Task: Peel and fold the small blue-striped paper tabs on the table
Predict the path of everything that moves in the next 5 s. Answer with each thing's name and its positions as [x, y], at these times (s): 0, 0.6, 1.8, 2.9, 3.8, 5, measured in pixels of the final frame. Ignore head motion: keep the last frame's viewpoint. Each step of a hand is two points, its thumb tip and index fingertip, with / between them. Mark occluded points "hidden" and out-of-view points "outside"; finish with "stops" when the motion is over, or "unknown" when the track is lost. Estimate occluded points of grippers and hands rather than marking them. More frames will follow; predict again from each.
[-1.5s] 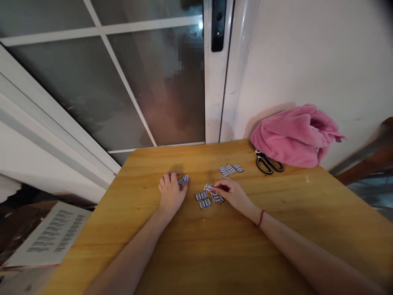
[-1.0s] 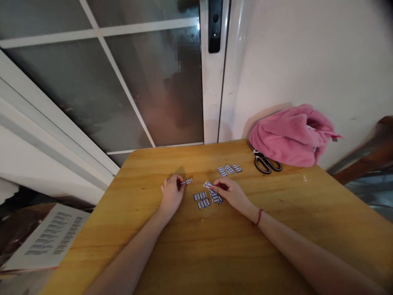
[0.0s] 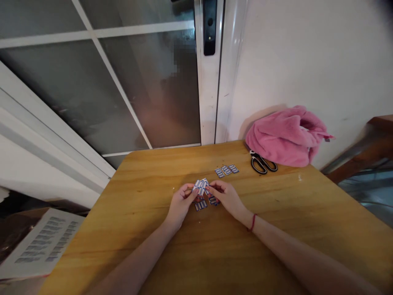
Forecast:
blue-striped paper tab stack: [204, 185] [206, 184] [203, 187] [204, 185] [203, 189] [214, 186]
blue-striped paper tab: [199, 187] [191, 190] hidden hidden hidden [196, 185]
left hand: [199, 189]/[200, 188] [197, 190]/[202, 190] [204, 194]/[199, 198] [202, 191]/[203, 194] [203, 193]/[200, 196] [198, 189]/[196, 199]

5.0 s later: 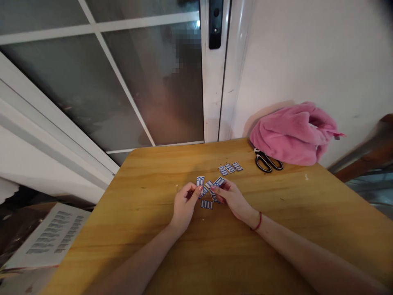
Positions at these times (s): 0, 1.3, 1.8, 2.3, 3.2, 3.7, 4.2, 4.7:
blue-striped paper tab stack: [218, 184] [207, 187] [207, 188] [209, 188] [207, 193] [204, 190] [207, 193] [207, 192]
left hand: [202, 187]/[199, 196] [204, 190]/[200, 198] [205, 190]/[201, 199] [206, 192]/[203, 196] [209, 196]/[207, 192] [203, 192]/[204, 188] [204, 195]/[206, 195] [204, 193]/[206, 192]
right hand: [211, 186]/[218, 190] [210, 191]/[208, 195] [210, 190]/[208, 195] [211, 191]/[211, 197] [211, 197]/[210, 202] [212, 191]/[210, 192] [211, 193]/[210, 194] [211, 190]/[208, 191]

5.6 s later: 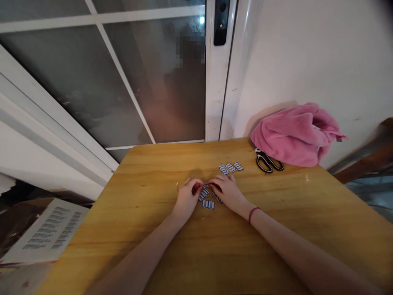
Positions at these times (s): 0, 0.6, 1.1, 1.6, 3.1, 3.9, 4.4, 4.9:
blue-striped paper tab stack: [206, 185] [207, 185] [206, 185] [206, 185] [203, 184] [203, 186] [211, 174] [215, 172]
left hand: [202, 186]/[203, 186] [202, 186]/[204, 182] [203, 187]/[204, 185] [203, 188]/[205, 186] [200, 183]/[198, 185] [200, 184]/[198, 185] [197, 179]/[195, 179] [197, 181]/[197, 181]
right hand: [211, 184]/[208, 184] [212, 184]/[208, 184] [211, 185]/[208, 185] [211, 185]/[208, 185] [210, 191]/[206, 180] [209, 190]/[206, 190] [218, 178]/[215, 178] [219, 175]/[218, 177]

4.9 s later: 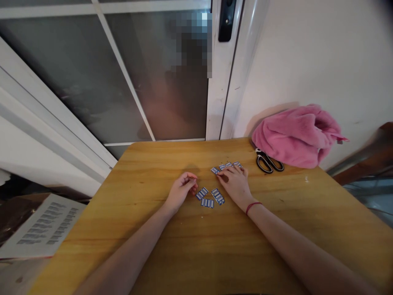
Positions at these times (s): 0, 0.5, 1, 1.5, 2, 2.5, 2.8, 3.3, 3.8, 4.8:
blue-striped paper tab: [202, 193] [202, 193] [202, 193] [202, 193] [202, 193] [203, 192] [203, 191] [202, 190] [200, 184] [209, 193]
blue-striped paper tab: [218, 196] [218, 196] [218, 196] [218, 196] [218, 196] [218, 196] [218, 196] [218, 193] [219, 187] [214, 196]
left hand: [198, 179]/[197, 179] [198, 180]/[198, 180] [200, 182]/[199, 182] [201, 182]/[200, 182] [201, 182]/[201, 183] [204, 193]/[206, 188] [203, 193]/[203, 188] [202, 192]/[203, 188] [201, 185]/[201, 185] [210, 195]/[212, 193]
right hand: [220, 174]/[218, 176] [220, 174]/[219, 177] [220, 174]/[219, 176] [218, 175]/[218, 177] [218, 175]/[219, 178] [217, 176]/[217, 174] [214, 187]/[216, 186] [215, 198]/[217, 190] [216, 189]/[219, 187] [210, 188]/[213, 191]

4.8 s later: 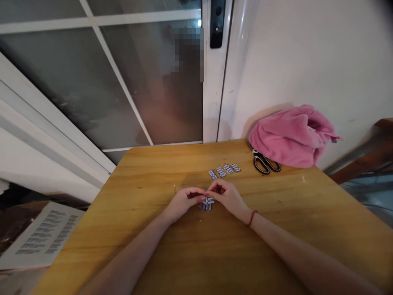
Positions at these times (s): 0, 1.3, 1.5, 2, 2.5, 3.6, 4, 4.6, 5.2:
blue-striped paper tab: [206, 196] [196, 186] [197, 185] [197, 185] [203, 189] [199, 186] [200, 187] [200, 187] [204, 188]
blue-striped paper tab: [206, 206] [205, 206] [206, 205] [208, 206] [206, 189] hidden hidden hidden hidden
blue-striped paper tab: [217, 200] [217, 200] [217, 200] [217, 200] [217, 200] [217, 195] [214, 202] [209, 188] hidden
left hand: [207, 198]/[209, 196] [196, 185]/[197, 181] [196, 184]/[197, 181] [196, 185]/[197, 182] [201, 189]/[200, 188] [198, 185]/[195, 187] [198, 186]/[195, 187] [199, 186]/[196, 186] [204, 192]/[199, 188]
right hand: [206, 191]/[210, 194] [206, 209]/[207, 203] [208, 206]/[207, 202] [208, 206]/[211, 204] [208, 188]/[213, 190] [219, 199]/[218, 194] [217, 203]/[208, 196] [208, 188]/[208, 183] [207, 188]/[208, 185]

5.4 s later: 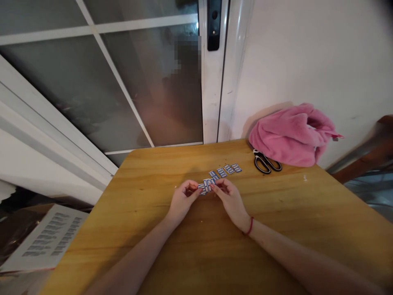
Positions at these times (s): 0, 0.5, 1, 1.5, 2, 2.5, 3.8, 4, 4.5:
right hand: [211, 185]/[214, 186] [207, 189]/[211, 190] [205, 192]/[209, 185] [212, 199]/[207, 198] [207, 191]/[210, 187] [207, 192]/[213, 191] [209, 192]/[205, 192] [209, 192]/[206, 193] [209, 193]/[203, 189]

